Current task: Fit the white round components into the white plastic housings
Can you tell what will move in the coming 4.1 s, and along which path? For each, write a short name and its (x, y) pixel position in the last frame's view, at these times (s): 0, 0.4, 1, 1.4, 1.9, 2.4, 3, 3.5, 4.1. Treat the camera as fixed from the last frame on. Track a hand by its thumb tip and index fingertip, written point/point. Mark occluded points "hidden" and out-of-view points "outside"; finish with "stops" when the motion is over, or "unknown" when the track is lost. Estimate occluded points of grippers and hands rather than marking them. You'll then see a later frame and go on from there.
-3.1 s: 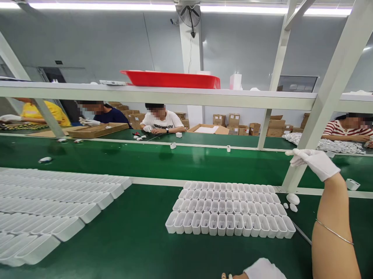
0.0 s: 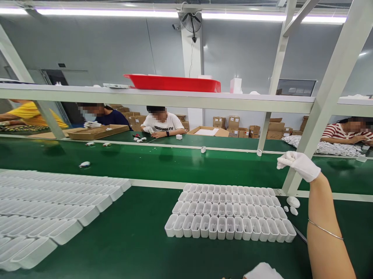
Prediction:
right hand: (279, 158)/(294, 162) (274, 163)/(267, 151) (254, 237)/(227, 183) (258, 244)/(227, 200) (253, 250)/(227, 214) (228, 244)/(225, 161) (214, 232)/(206, 170) (242, 183)/(224, 158) (242, 186)/(234, 187)

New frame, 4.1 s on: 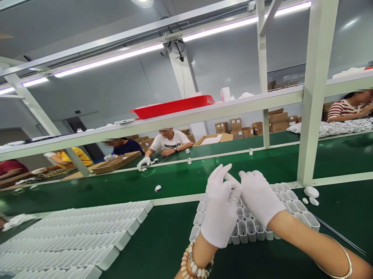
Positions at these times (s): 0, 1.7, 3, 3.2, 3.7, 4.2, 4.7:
white plastic housing: (194, 234) hidden outside outside outside outside outside
white round component: (158, 188) (158, 188) (158, 188) (154, 195) (176, 225) outside outside
left hand: (232, 188)/(238, 193) (229, 192)/(228, 189) outside (184, 276)/(179, 278) outside/(179, 277) outside outside
right hand: (250, 187)/(244, 189) (249, 200)/(227, 185) unknown

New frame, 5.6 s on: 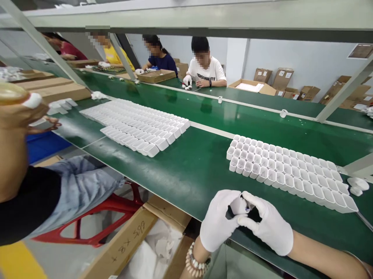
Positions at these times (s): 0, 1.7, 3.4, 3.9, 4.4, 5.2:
white plastic housing: (238, 206) (302, 147) outside outside outside hidden
left hand: (243, 213)/(241, 195) (239, 216)/(246, 206) (241, 205)/(243, 198) unknown
right hand: (241, 215)/(241, 196) (290, 132)/(294, 128) (243, 221)/(236, 210) (259, 206)/(252, 188) (261, 210)/(250, 203) (260, 220)/(251, 227)

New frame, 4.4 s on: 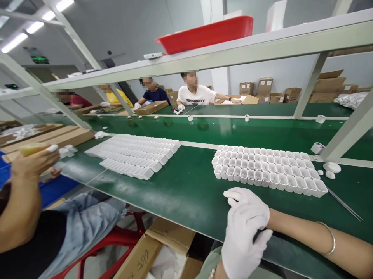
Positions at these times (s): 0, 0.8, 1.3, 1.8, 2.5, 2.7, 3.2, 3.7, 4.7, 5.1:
right hand: (238, 206)/(230, 202) (228, 211)/(225, 220) (222, 225)/(229, 224) (224, 236)/(230, 247) (228, 221)/(229, 233) (227, 219)/(230, 230) (228, 219)/(232, 230) (229, 218)/(234, 224) (228, 205)/(228, 207) (227, 205)/(221, 204)

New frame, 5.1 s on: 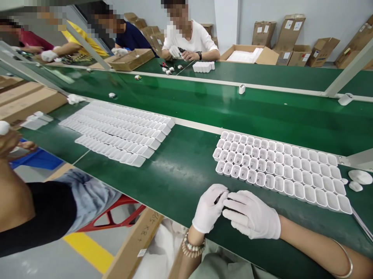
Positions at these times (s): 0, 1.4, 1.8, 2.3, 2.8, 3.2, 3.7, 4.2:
left hand: (226, 194)/(229, 195) (229, 200)/(231, 198) (230, 201)/(230, 199) (231, 202)/(231, 200) (234, 202)/(230, 201) (233, 201)/(230, 202) (229, 198)/(231, 202) (229, 195)/(230, 198)
right hand: (231, 220)/(223, 215) (236, 214)/(227, 205) (237, 214)/(228, 206) (238, 214)/(227, 208) (240, 207)/(231, 200) (239, 209)/(227, 201) (235, 208)/(229, 199) (232, 210)/(234, 215)

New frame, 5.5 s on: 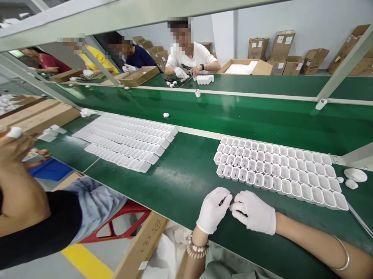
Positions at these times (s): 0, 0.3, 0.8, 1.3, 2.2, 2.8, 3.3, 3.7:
white plastic housing: (217, 157) (217, 157) (216, 157) (205, 157) (196, 155) (190, 157) (190, 157) (197, 172)
left hand: (230, 196)/(236, 197) (222, 198)/(226, 198) (214, 162)/(215, 160) (208, 159)/(208, 157) (198, 156)/(197, 150) (193, 163)/(193, 157) (195, 157)/(184, 146) (198, 181)/(197, 166)
right hand: (232, 210)/(237, 215) (233, 210)/(233, 214) (235, 209)/(234, 216) (236, 210)/(234, 215) (236, 210)/(244, 216) (233, 209)/(241, 213) (234, 214)/(241, 218) (245, 156)/(244, 165)

